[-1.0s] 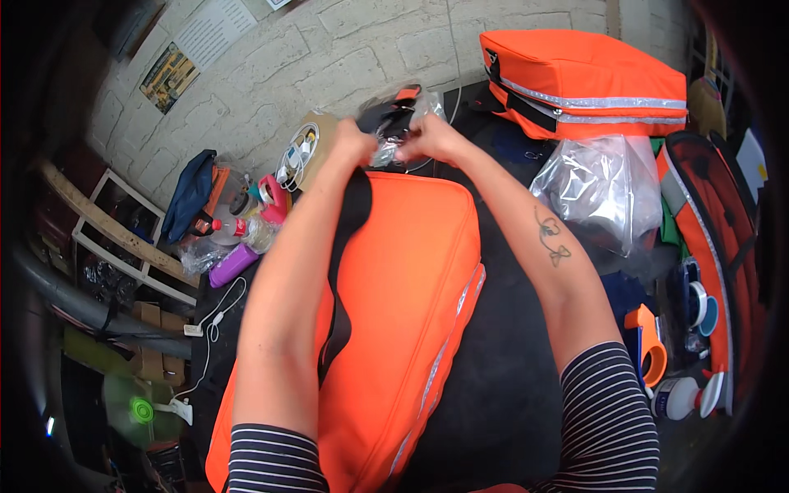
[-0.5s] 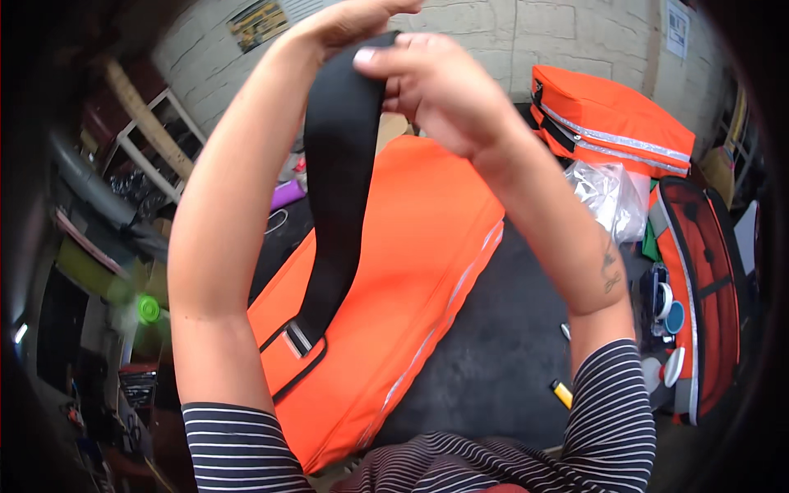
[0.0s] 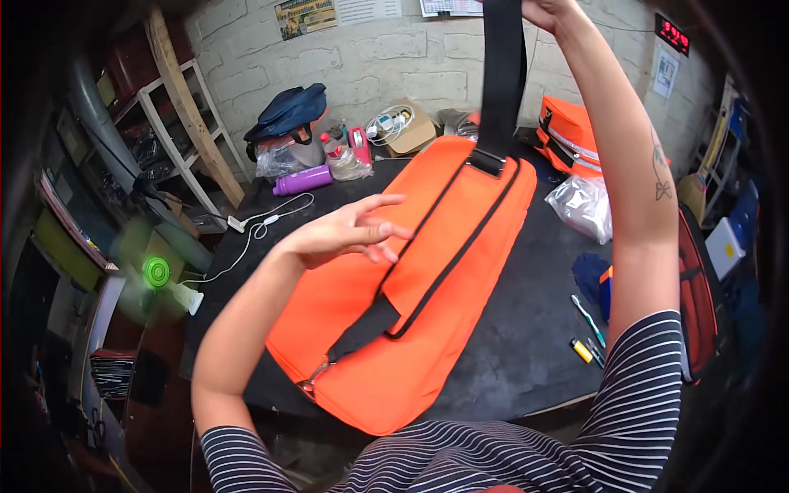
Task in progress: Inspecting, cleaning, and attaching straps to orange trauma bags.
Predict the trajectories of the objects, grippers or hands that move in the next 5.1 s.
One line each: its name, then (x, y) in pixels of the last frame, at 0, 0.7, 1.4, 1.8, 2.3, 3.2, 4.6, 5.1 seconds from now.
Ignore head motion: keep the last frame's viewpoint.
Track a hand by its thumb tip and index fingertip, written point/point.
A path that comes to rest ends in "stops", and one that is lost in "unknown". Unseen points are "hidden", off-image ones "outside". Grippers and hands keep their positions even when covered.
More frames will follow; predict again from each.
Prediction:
large orange trauma bag: (401, 290) (401, 290) (401, 290) (419, 270) (539, 266) (531, 268) (522, 269) (522, 269)
black shoulder strap with orange pad: (462, 210) (169, 103) (405, 231) (526, 231) stops
left hand: (385, 232)/(394, 200) (120, 136)/(159, 85) (422, 196)/(411, 190) (307, 239)/(337, 261) (461, 324)/(456, 298) (461, 337)/(450, 320) (611, 243)/(614, 230) (616, 175)/(607, 171)
right hand: outside (439, 24)/(435, 20) (423, 319)/(430, 297) (454, 326)/(481, 306) (601, 278)/(586, 291) (580, 281)/(599, 257) (605, 229)/(609, 222) (609, 213)/(607, 212)

